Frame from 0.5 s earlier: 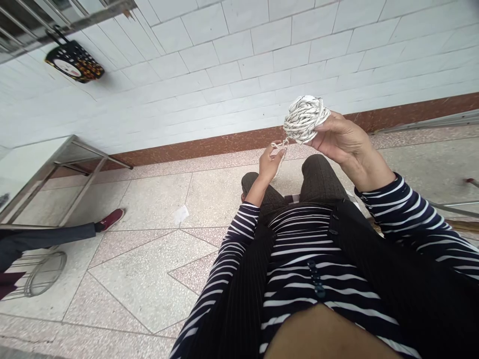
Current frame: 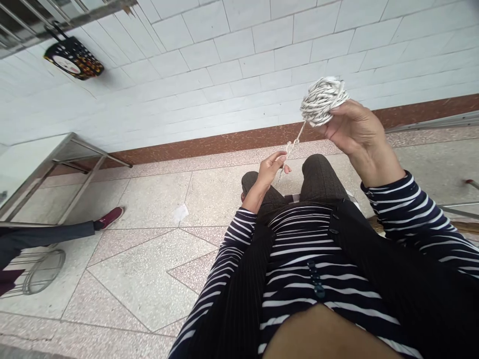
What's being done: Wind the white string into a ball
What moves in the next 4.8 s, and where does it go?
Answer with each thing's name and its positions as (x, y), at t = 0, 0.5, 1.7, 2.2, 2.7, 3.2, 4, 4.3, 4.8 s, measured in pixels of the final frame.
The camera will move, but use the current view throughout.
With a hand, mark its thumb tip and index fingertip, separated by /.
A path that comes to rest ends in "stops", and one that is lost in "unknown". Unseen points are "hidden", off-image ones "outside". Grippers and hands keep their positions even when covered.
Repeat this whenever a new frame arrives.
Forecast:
ball of white string: (323, 101) (379, 64) (340, 75) (307, 106) (344, 79) (350, 76) (321, 98) (318, 116) (298, 173)
left hand: (288, 157)/(290, 158) (247, 156)/(251, 161) (286, 160)/(290, 166) (296, 148)/(296, 147) (291, 168)/(292, 178) (280, 175)/(284, 179) (297, 178)/(296, 187) (289, 182)/(287, 194) (288, 151)/(285, 163)
right hand: (322, 111)/(332, 85) (368, 81)/(386, 64) (345, 86)/(356, 56) (309, 116)/(312, 84) (348, 90)/(367, 81) (349, 91)/(366, 84) (314, 109)/(327, 91) (312, 123)/(322, 112) (302, 177)/(296, 167)

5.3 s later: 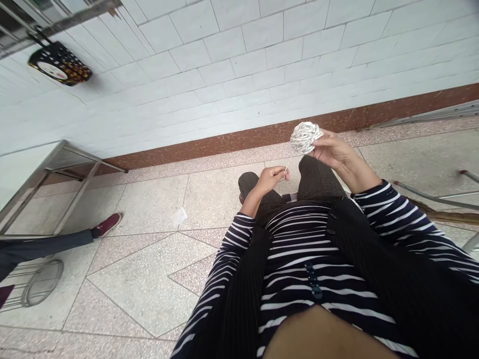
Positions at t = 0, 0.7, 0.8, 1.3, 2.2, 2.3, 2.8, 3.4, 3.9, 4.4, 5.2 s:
ball of white string: (306, 138) (307, 122) (305, 130) (292, 160) (303, 124) (304, 121) (289, 171) (292, 170) (298, 163) (315, 143) (314, 145)
left hand: (290, 171)/(288, 179) (292, 180)/(290, 191) (292, 175)/(289, 186) (289, 155)/(284, 169) (286, 168)/(286, 176) (286, 170)/(286, 179) (284, 160)/(285, 162) (278, 151)/(282, 151) (269, 161)/(273, 164) (291, 156)/(290, 167) (290, 154)/(291, 165)
right hand: (308, 142)/(307, 129) (303, 132)/(313, 117) (302, 137)/(313, 123) (292, 166)/(294, 153) (300, 131)/(309, 120) (300, 130)/(311, 114) (297, 174)/(293, 163) (302, 177)/(286, 153) (307, 167)/(293, 148) (315, 146)/(303, 136) (315, 148)/(301, 136)

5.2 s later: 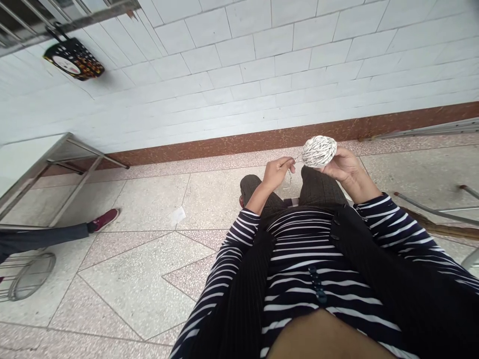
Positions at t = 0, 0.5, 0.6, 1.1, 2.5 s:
ball of white string: (319, 152) (315, 155) (315, 154) (314, 162) (313, 146)
left hand: (295, 158)/(295, 170) (298, 162)/(296, 165) (298, 160)/(295, 162) (285, 156)/(286, 172) (293, 163)/(295, 171)
right hand: (321, 154)/(307, 142) (319, 157)/(308, 140) (320, 157)/(310, 140) (318, 165)/(309, 148) (318, 150)/(313, 133)

